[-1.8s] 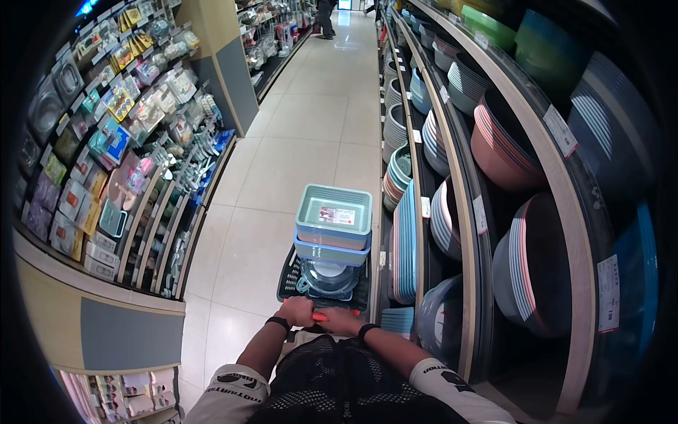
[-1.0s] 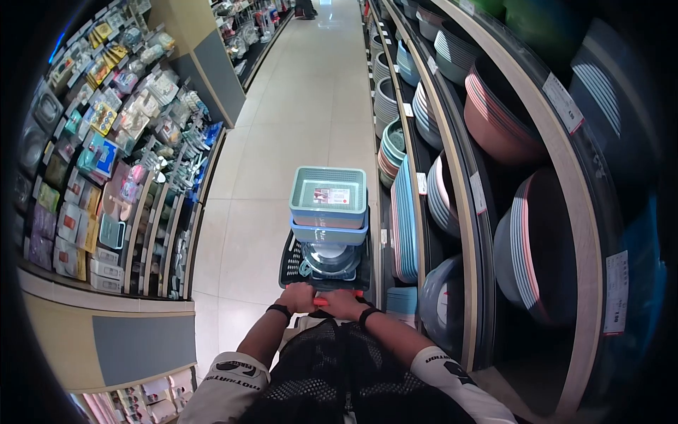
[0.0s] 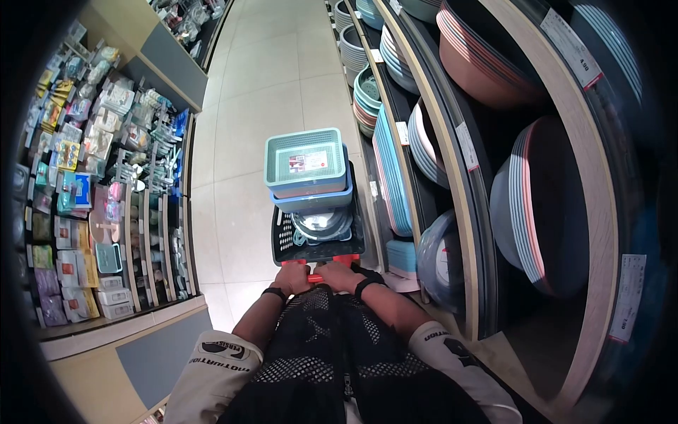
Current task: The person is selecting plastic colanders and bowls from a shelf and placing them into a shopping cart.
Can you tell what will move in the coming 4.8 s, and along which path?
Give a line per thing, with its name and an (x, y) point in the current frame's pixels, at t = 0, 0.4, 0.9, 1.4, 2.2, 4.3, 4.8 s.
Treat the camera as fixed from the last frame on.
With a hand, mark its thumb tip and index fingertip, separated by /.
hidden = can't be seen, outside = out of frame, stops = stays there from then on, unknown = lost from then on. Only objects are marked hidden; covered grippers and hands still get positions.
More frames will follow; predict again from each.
black shopping cart with red handle: (317, 223) (316, 221) (312, 210) (306, 187) (301, 154) hidden hidden
left hand: (313, 283)/(305, 278) (312, 278)/(306, 273) (311, 271)/(305, 265) (307, 244)/(304, 240) (305, 203)/(303, 201) unknown
right hand: (320, 283)/(317, 275) (320, 280)/(317, 273) (313, 272)/(314, 265) (313, 244)/(315, 241) (309, 205)/(314, 201) unknown

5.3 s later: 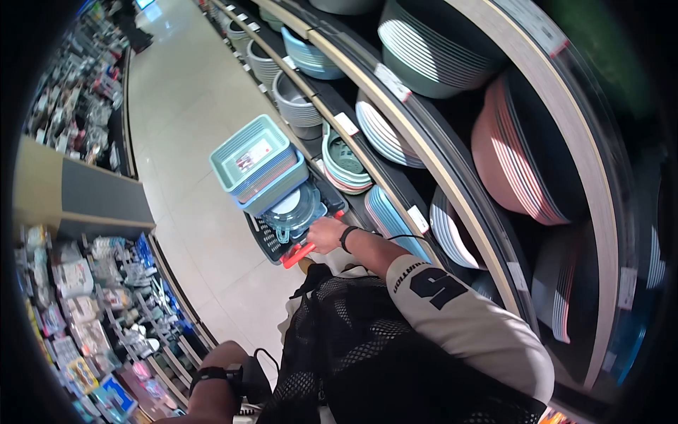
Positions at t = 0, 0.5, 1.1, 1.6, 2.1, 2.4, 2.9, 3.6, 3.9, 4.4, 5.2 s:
black shopping cart with red handle: (288, 205) (281, 206) (279, 209) (278, 208) (279, 208) (278, 208) (274, 206) (259, 197) (253, 192) (249, 178) (237, 141)
right hand: (317, 248)/(321, 242) (315, 243)/(319, 239) (312, 244)/(317, 238) (312, 243)/(316, 239) (312, 244)/(316, 239) (311, 244)/(315, 239) (309, 239)/(312, 234) (302, 226)/(306, 220) (298, 219)/(303, 213) (290, 204)/(294, 198) (259, 166)/(262, 164)

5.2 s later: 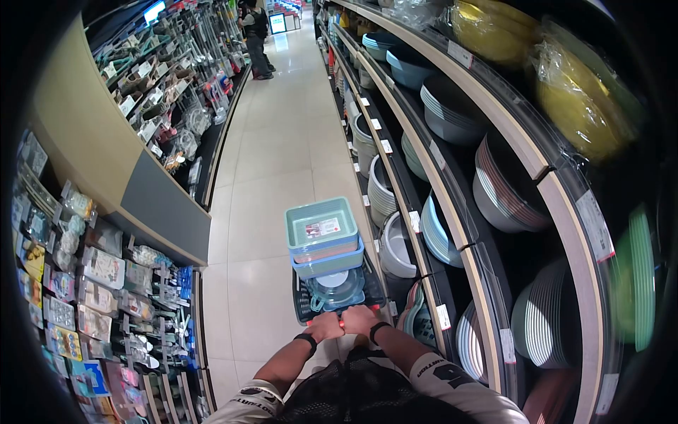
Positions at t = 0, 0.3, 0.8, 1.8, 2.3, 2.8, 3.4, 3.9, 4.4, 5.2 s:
black shopping cart with red handle: (333, 283) (332, 270) (332, 254) (321, 217) (318, 206) (318, 191) (321, 172) (324, 161) (324, 153) (314, 137)
left hand: (340, 331)/(335, 327) (337, 320)/(335, 315) (333, 298)/(329, 297) (325, 259)/(323, 256) (324, 245)/(321, 244) (323, 229)/(321, 227) (322, 205)/(319, 206) (320, 192)/(317, 194) (319, 182)/(316, 184) (316, 161)/(313, 163)
right hand: (347, 326)/(350, 322) (343, 315)/(346, 311) (340, 295)/(342, 292) (331, 256)/(335, 254) (331, 244)/(334, 241) (329, 225)/(333, 223) (326, 203)/(329, 202) (326, 188)/(327, 188) (324, 179)/(326, 178) (320, 158)/(322, 158)

